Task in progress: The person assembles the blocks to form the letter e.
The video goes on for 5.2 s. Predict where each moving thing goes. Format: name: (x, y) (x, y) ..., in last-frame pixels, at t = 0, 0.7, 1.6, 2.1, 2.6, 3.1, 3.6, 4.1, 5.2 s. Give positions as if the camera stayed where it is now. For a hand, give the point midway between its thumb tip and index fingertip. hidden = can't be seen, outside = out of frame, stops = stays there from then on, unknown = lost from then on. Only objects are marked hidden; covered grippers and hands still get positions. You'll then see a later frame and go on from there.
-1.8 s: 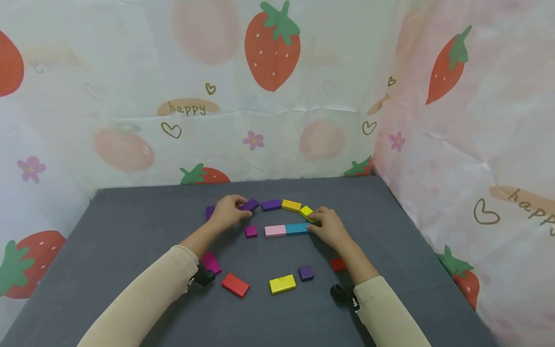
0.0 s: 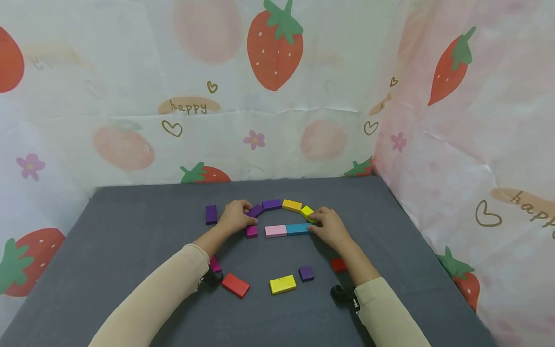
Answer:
small magenta square block: (251, 231) (251, 231) (250, 234) (238, 243) stops
left hand: (251, 211) (252, 211) (252, 213) (241, 219) (224, 210) (209, 203) (209, 208) (211, 210) (214, 210)

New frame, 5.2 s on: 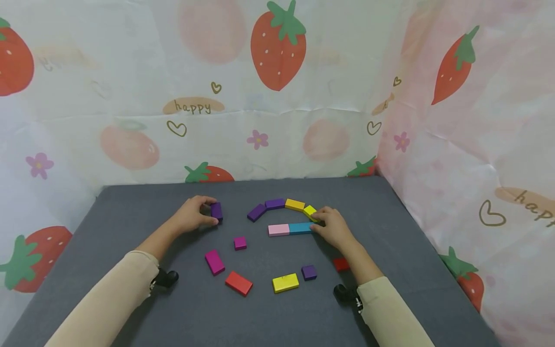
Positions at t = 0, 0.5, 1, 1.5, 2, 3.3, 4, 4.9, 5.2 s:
purple rectangular block: (217, 211) (231, 213) (245, 221) (250, 229) stops
left hand: (217, 209) (231, 209) (244, 218) (249, 224) stops

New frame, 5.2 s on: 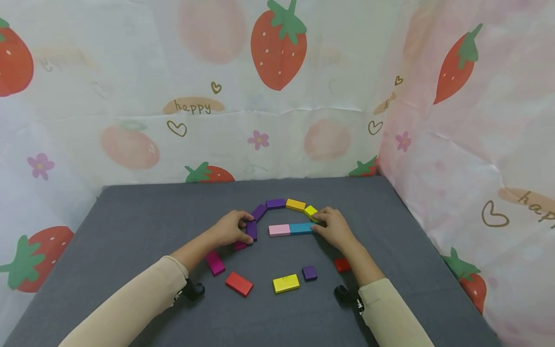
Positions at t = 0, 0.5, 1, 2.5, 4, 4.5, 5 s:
small magenta square block: (239, 245) (239, 245) (239, 245) (239, 242) (259, 226) (262, 229) (263, 230)
left hand: (251, 226) (248, 223) (247, 223) (239, 240) (257, 225) (260, 226) (261, 229)

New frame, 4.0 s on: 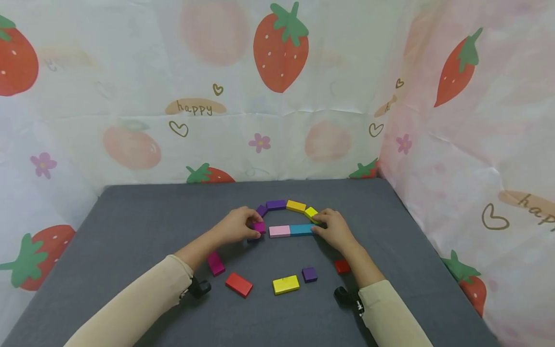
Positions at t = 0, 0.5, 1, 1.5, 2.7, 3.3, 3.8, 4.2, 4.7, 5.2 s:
left hand: (258, 226) (261, 228) (261, 230) (261, 230) (263, 229) (263, 228) (255, 227) (248, 227) (228, 229) (216, 242)

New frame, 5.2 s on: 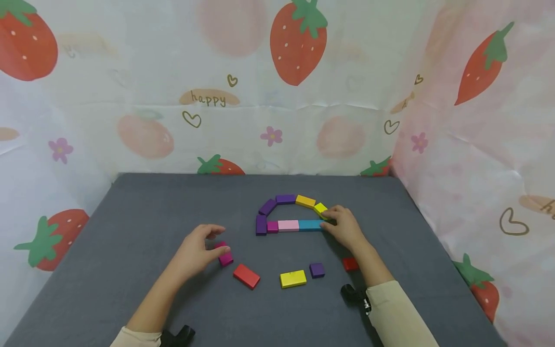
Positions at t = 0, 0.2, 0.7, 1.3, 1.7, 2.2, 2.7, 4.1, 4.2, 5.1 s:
long magenta block: (225, 254) (225, 254) (225, 254) (224, 253) (224, 253) (225, 252) (238, 247) (265, 247) stops
left hand: (226, 234) (224, 236) (223, 244) (221, 248) (222, 249) (223, 247) (236, 242) (262, 243) stops

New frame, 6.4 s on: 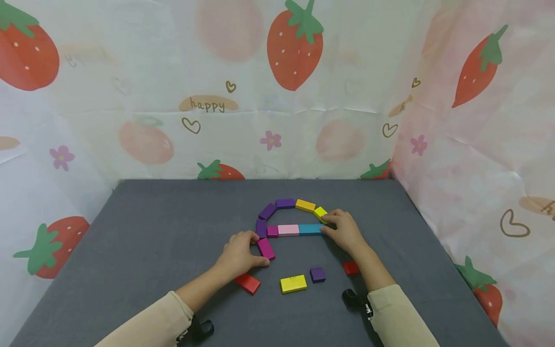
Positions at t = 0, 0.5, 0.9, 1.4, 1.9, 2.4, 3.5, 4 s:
left hand: (260, 244) (262, 230) stops
right hand: (314, 220) (314, 220) (313, 220) (313, 219) (307, 221) (276, 236) (244, 270) (241, 277)

